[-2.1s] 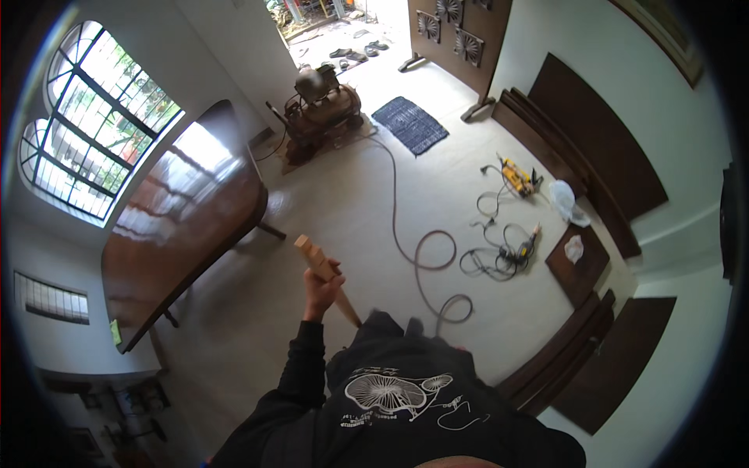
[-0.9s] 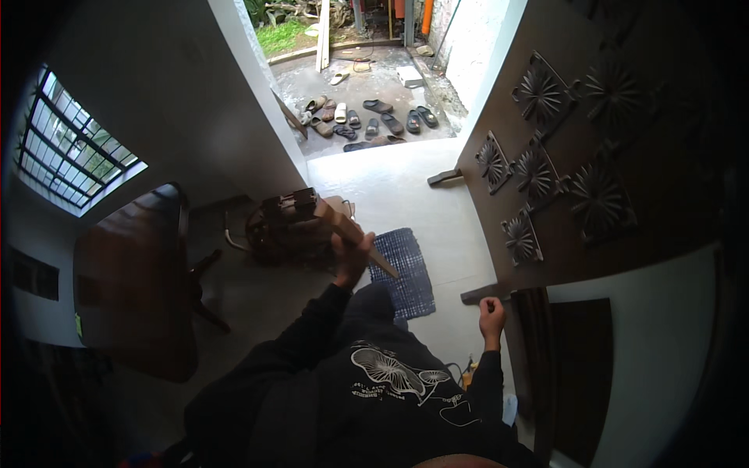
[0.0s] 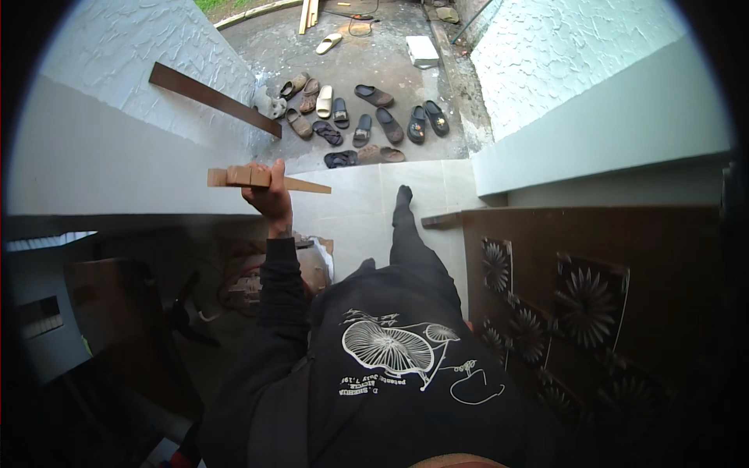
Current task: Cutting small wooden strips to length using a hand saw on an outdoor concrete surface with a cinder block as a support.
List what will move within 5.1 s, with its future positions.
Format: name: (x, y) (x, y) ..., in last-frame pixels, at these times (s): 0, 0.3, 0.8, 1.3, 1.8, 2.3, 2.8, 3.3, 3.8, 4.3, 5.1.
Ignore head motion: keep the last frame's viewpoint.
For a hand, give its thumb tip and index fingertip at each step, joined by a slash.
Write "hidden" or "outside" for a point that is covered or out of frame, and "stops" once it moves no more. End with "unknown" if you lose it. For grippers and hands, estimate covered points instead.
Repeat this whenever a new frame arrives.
light wooden strip: (283, 183) (280, 159) (326, 79) (365, 59) (370, 47) (329, 61) (313, 66) (314, 58) (311, 21) outside outside
light wooden strip: (281, 183) (277, 160) (324, 77) (363, 56) (369, 43) (327, 55) (311, 60) (311, 51) (309, 16) outside outside
left hand: (276, 165)/(267, 179) (264, 138)/(257, 149) (339, 75)/(322, 66) (388, 58)/(380, 53) (399, 37)/(392, 41) (355, 41)/(349, 46) (334, 43)/(328, 50) (331, 34)/(327, 42) (336, 3)/(328, 10) outside outside
right hand: (465, 321)/(465, 325) (486, 205)/(484, 208) (483, 206)/(481, 210) (500, 221)/(499, 224) (506, 165)/(503, 170) (474, 105)/(475, 109) (497, 99)/(500, 103) (435, 12)/(434, 12) (418, 13)/(421, 14) outside/(398, 1) outside

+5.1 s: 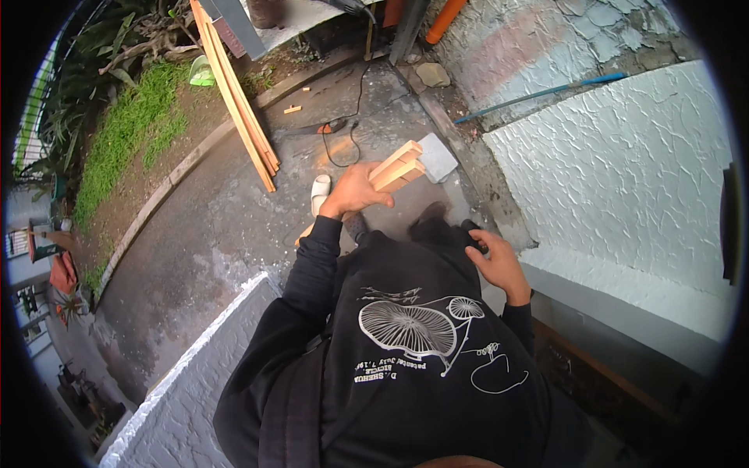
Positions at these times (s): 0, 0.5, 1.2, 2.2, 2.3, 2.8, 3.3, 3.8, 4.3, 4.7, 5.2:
light wooden strip: (351, 197) (339, 200) (378, 201) (349, 202) (350, 203) (355, 194) (362, 187) (368, 190) stops
light wooden strip: (349, 193) (341, 195) (398, 183) (357, 191) (357, 191) (360, 184) (359, 185) (347, 193) (350, 184) stops
white cinder block: (437, 157) (437, 157) (437, 157) (432, 156) (431, 158) (431, 162) (436, 161) (432, 162) (415, 159) stops
left hand: (392, 203)/(384, 177) (384, 182)/(368, 168) (411, 188)/(400, 167) (368, 194)/(365, 183) (367, 194)/(364, 182) (368, 181)/(369, 181) (366, 171)/(362, 170) (351, 185)/(342, 178) (355, 151)/(348, 150) (324, 135)/(320, 123) (331, 136)/(329, 132)
right hand: (470, 252)/(474, 237) (482, 250)/(485, 235) (501, 211)/(500, 200) (443, 182)/(446, 161) (441, 179)/(444, 157) (435, 172)/(440, 147) (439, 158)/(450, 149) (434, 160)/(443, 152) (417, 158)/(429, 152) (425, 167)/(442, 154) (443, 161)/(446, 150)

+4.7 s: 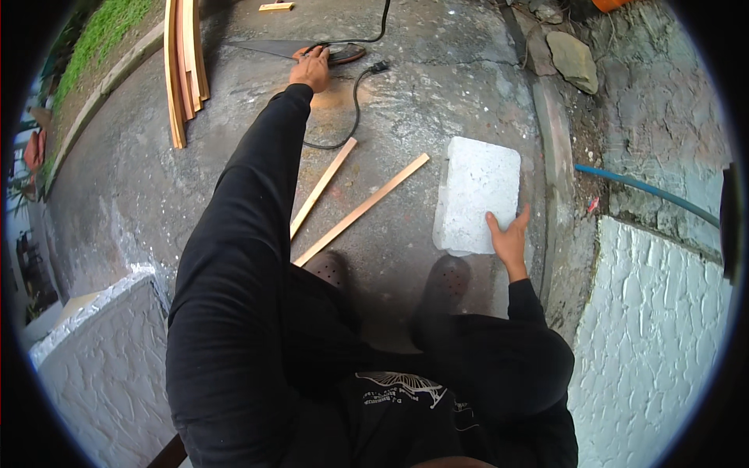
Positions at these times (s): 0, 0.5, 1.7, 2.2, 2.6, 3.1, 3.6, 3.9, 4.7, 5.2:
light wooden strip: (362, 209) (362, 209) (339, 215) (425, 195) (414, 162) (419, 158) (419, 142) (424, 148) (429, 149) (432, 154)
hand saw with orange handle: (301, 51) (311, 63) (525, 241) (572, 262) (571, 267) (549, 237) (550, 224) (548, 218) (548, 213) (550, 211)
left hand: (323, 72)/(326, 49) (328, 74)/(330, 66) (383, 195)/(372, 170) (474, 195)/(495, 175) (501, 178)/(508, 161) (510, 175)/(511, 159) (517, 175)/(509, 170) (517, 177)/(511, 167) (515, 184)/(511, 171) (513, 182)/(512, 168)
right hand: (487, 217)/(526, 207) (532, 233)/(548, 215) (535, 289)/(531, 292) (541, 305)/(538, 304) (539, 307)/(537, 306) (523, 281)/(523, 284) (526, 269)/(524, 273) (524, 263)/(522, 266) (523, 256)/(524, 261) (524, 254)/(526, 260)

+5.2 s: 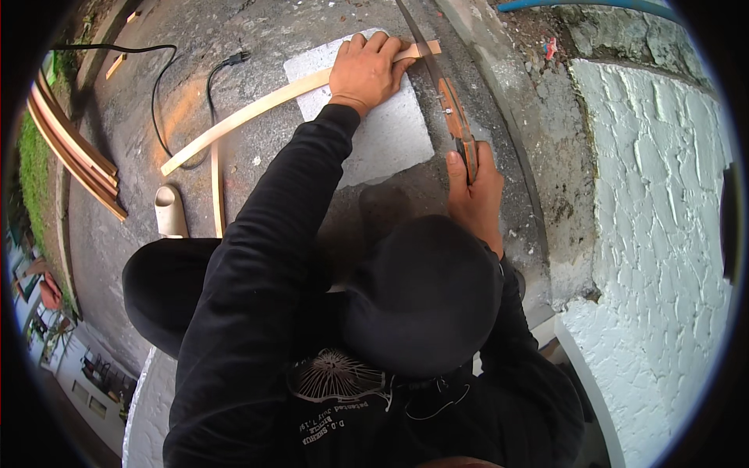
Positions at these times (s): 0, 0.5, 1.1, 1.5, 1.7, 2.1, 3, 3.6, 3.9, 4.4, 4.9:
light wooden strip: (287, 92) (287, 96) (292, 94) (288, 95) (289, 95) (288, 95) (290, 96) (292, 96) (295, 100) (294, 106) (290, 100)
hand saw with orange handle: (441, 84) (459, 114) (467, 115) (459, 107) (464, 106) (449, 90) (448, 87) (454, 114) (455, 115) (455, 110) (462, 122)
right hand: (449, 154)/(460, 158) (474, 195)/(485, 198) (482, 200)/(487, 203) (475, 190)/(483, 197) (474, 188)/(482, 193) (462, 165)/(472, 169) (468, 162)/(482, 167) (467, 187)/(476, 186) (468, 194)/(477, 191) (474, 193)/(485, 195) (478, 200)/(487, 201)

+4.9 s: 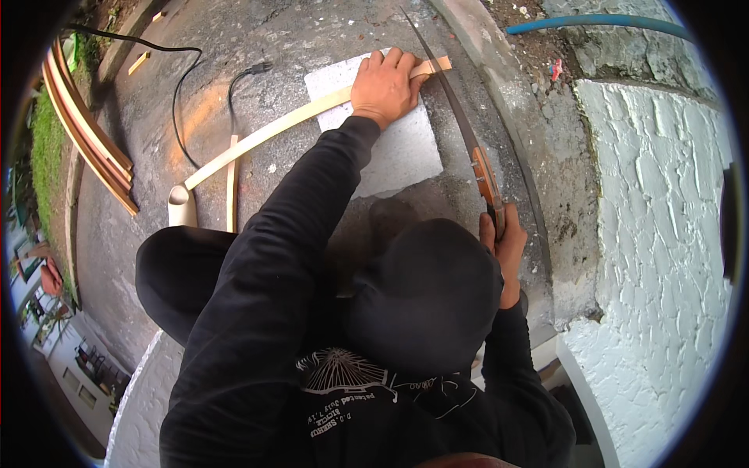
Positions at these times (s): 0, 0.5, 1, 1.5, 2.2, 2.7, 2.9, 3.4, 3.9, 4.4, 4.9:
hand saw with orange handle: (470, 139) (479, 174) (469, 156) (465, 136) (455, 99) (444, 84) (465, 129) (464, 151) (463, 157) (468, 160) (463, 152)
right hand: (483, 214)/(492, 216) (489, 250)/(496, 244) (474, 225)/(484, 230) (474, 210)/(485, 216) (469, 160)/(482, 165) (453, 141)/(467, 144) (476, 207)/(487, 210) (465, 214)/(476, 215) (464, 221)/(474, 223) (468, 223)/(477, 225) (465, 213)/(472, 212)

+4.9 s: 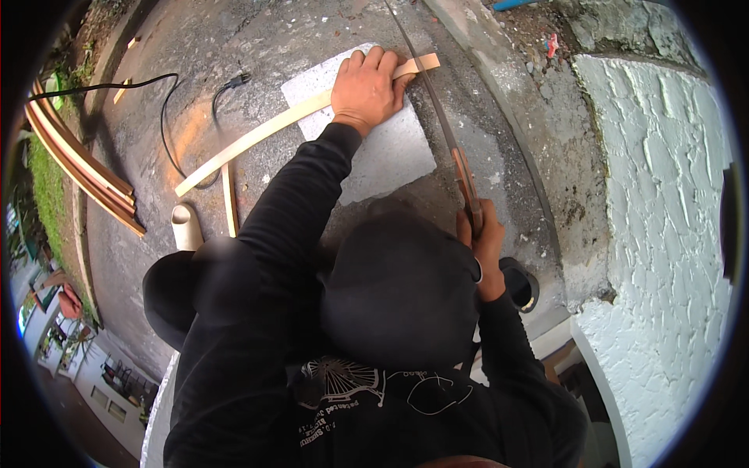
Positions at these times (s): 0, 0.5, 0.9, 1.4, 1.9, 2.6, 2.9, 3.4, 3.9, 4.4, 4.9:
light wooden strip: (293, 115) (291, 116) (293, 119) (292, 121) (278, 132) (295, 129) (290, 131) (290, 127) (277, 119) (281, 130) (280, 129)
hand saw with orange handle: (452, 143) (451, 144) (436, 108) (435, 102) (429, 103) (455, 159) (431, 105) (427, 97) (445, 134) (451, 138) (440, 126)
left hand: (407, 77)/(395, 63) (400, 73)/(389, 60) (405, 81)/(390, 68) (401, 73)/(387, 61) (396, 70)/(379, 57) (393, 79)/(382, 65) (394, 76)/(378, 61) (395, 77)/(380, 64) (379, 70)/(367, 54) stops
right hand: (460, 208)/(467, 205) (467, 212)/(466, 210) (453, 174)/(452, 176) (447, 163)/(451, 165) (449, 158)/(449, 160) (476, 211)/(477, 209) (451, 166)/(455, 169) (448, 152)/(454, 160) (474, 193)/(476, 198) (483, 196)/(485, 205) (465, 188)/(469, 192)

